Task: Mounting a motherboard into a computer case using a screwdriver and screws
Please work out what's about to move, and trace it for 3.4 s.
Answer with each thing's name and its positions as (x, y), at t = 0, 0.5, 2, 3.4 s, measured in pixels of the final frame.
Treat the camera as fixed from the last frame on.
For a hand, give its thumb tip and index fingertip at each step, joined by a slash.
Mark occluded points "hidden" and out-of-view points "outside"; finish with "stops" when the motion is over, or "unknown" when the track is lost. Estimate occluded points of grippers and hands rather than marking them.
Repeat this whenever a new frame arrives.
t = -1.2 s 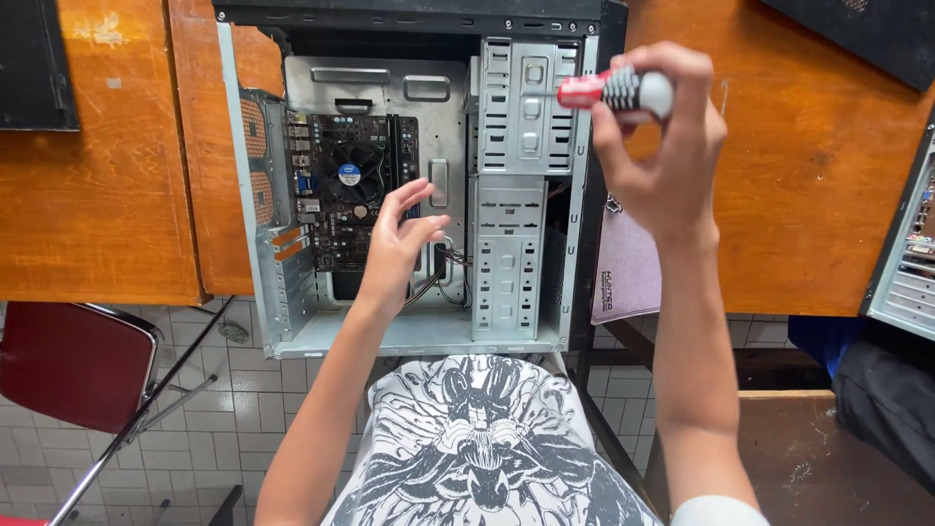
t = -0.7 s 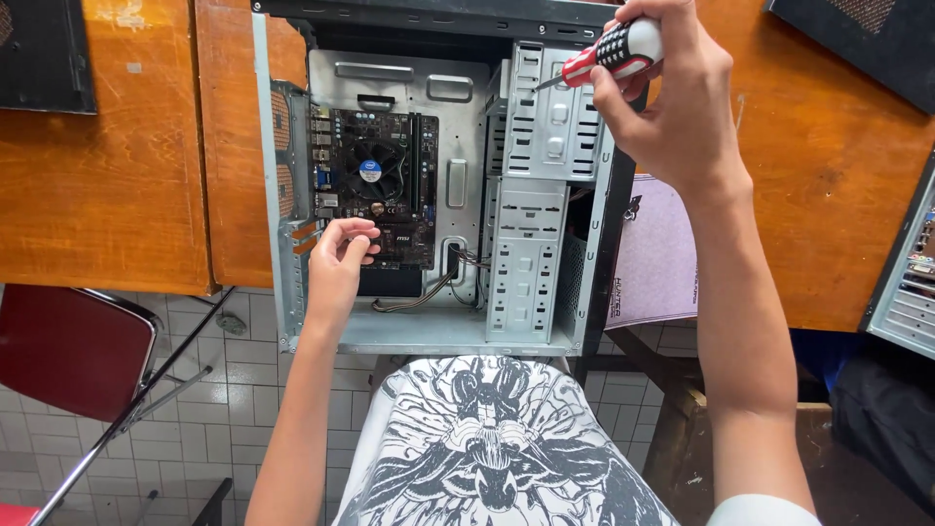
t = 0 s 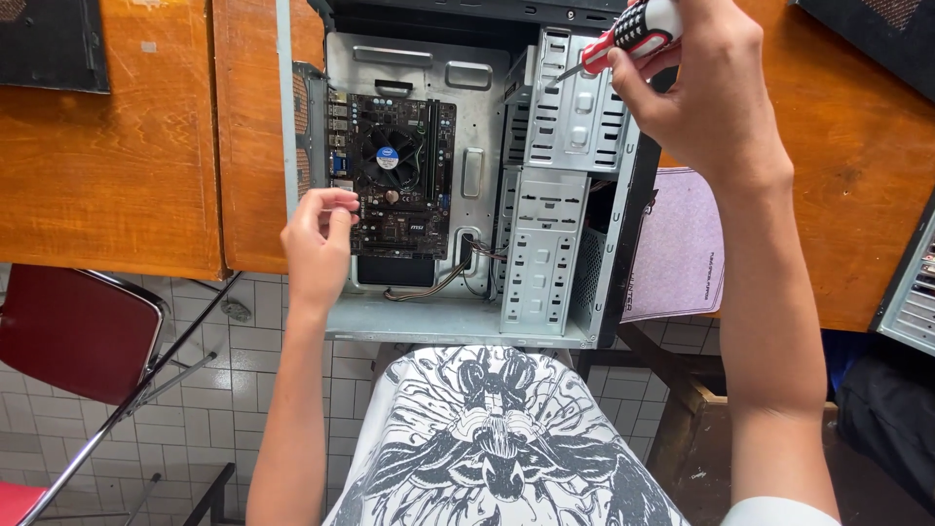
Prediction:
left hand: (339, 208)/(355, 200) (280, 181)/(285, 169) (283, 181)/(289, 173) (284, 180)/(291, 174)
right hand: (615, 51)/outside (604, 45)/(635, 7) (619, 51)/(631, 64) (640, 76)/(630, 2)

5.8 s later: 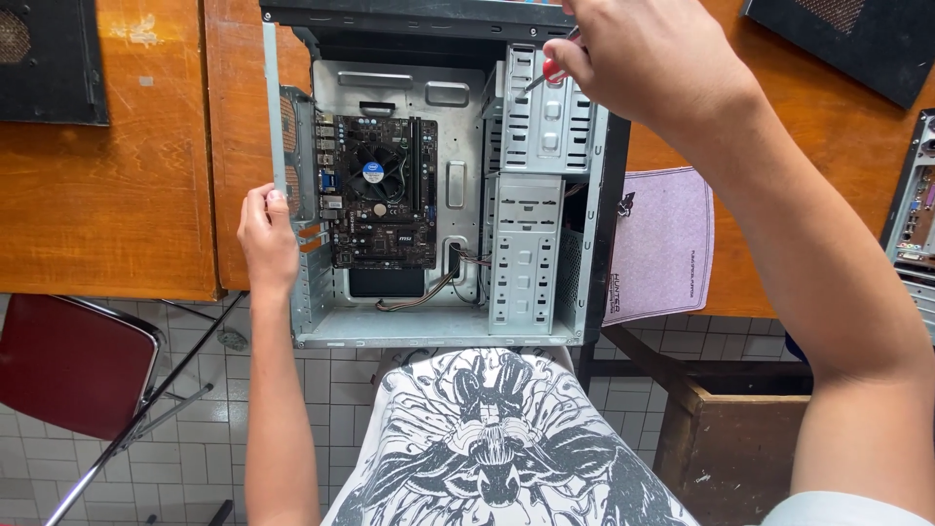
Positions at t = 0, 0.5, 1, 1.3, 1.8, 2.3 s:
red, black and white screwdriver: (558, 64) (559, 63) (564, 60) (573, 52) stops
right hand: (556, 62)/(569, 17) (561, 57)/(586, 29) (560, 52)/(588, 5) (582, 63)/(584, 11) (578, 75)/(569, 33) (586, 79)/(581, 31)

